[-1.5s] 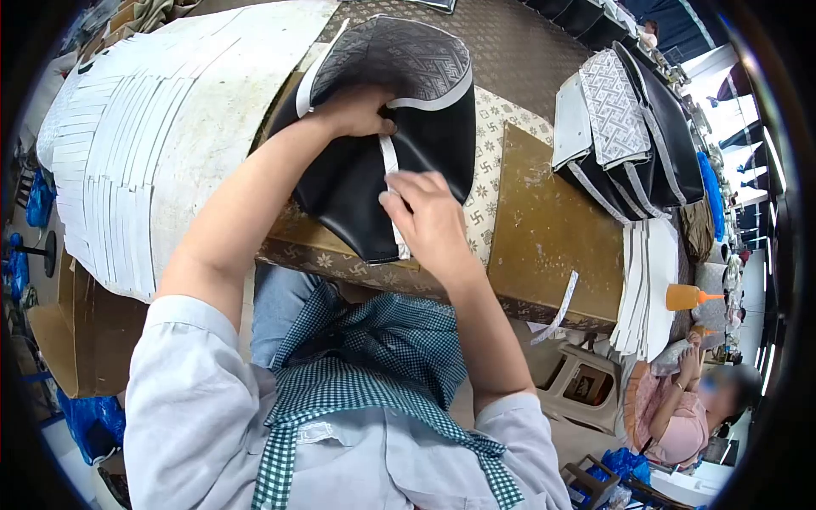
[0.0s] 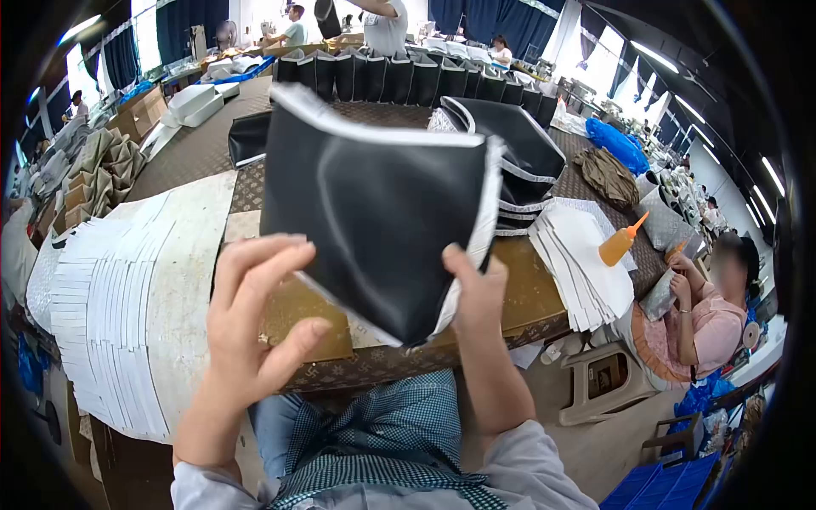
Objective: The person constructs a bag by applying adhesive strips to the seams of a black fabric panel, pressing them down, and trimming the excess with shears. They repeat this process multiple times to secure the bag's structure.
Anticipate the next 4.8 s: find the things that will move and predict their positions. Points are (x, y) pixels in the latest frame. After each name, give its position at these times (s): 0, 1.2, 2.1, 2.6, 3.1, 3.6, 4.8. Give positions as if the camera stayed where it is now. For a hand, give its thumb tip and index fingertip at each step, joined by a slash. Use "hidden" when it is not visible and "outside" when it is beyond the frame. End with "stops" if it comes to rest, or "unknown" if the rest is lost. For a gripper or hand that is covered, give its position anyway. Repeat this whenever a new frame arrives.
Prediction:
black bag with white trim: (383, 210) (514, 128) stops
black bag with white trim: (250, 138) (250, 138) (280, 133) (317, 117) (369, 211) (414, 315) (381, 297)
left hand: (328, 321)/(304, 251) (290, 368)/(286, 365) (239, 175)/(236, 168) (288, 122)/(290, 116) (331, 157)/(319, 157) (364, 264)/(380, 247) (338, 274)/(322, 277)
right hand: (446, 245)/(441, 242) (400, 268)/(394, 272) (365, 249)/(362, 253) (363, 251)/(364, 256) (390, 250)/(391, 229) (374, 347)/(393, 303) (499, 329)/(503, 334)

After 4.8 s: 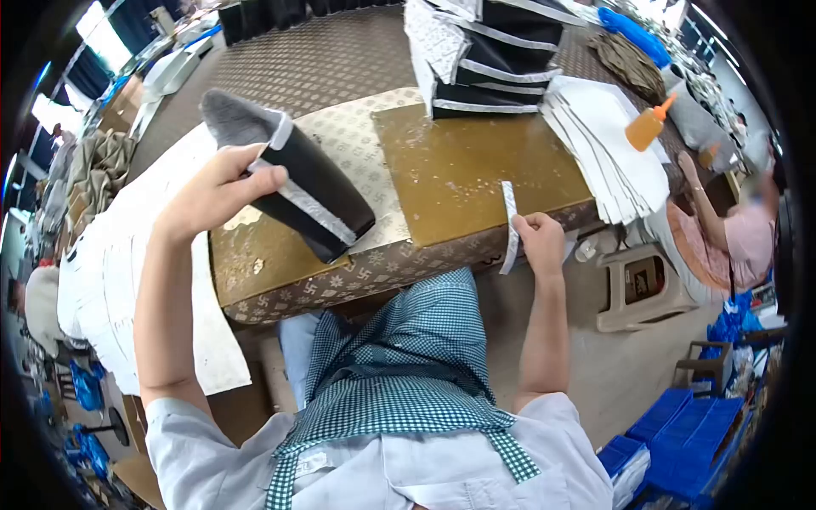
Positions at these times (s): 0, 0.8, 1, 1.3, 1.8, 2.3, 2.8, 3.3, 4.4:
black bag with white trim: (296, 178) (269, 168) (267, 167) (265, 169) (280, 171) (280, 179) (277, 174) (270, 153) (269, 181)
white patterned adhesive strip: (511, 227) (307, 199) (307, 199) (309, 204) (315, 202) (307, 205) (299, 201) (288, 181) (308, 201)
left hand: (283, 172)/(277, 181) (289, 160)/(278, 183) (290, 160)/(279, 183) (301, 192)/(287, 186) (298, 186)/(285, 180) (277, 181)/(263, 176) (264, 175)/(252, 171) (269, 157)/(253, 154) (284, 174)/(279, 174)
right hand: (515, 218)/(522, 224) (337, 229)/(348, 229) (333, 226)/(345, 225) (333, 223)/(344, 226) (336, 218)/(343, 221) (344, 235)/(352, 239) (346, 238)/(357, 235) (291, 247)/(284, 186) (334, 298)/(329, 234)

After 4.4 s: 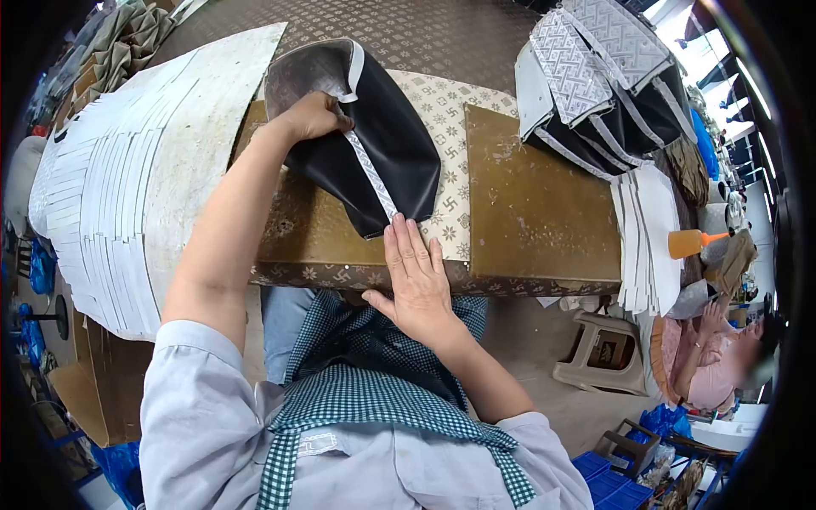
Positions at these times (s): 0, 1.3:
black bag with white trim: (357, 143) (430, 165)
white patterned adhesive strip: (370, 172) (423, 174)
left hand: (350, 128)/(340, 124) (472, 65)/(460, 43)
right hand: (368, 296)/(392, 228) (422, 328)/(428, 306)

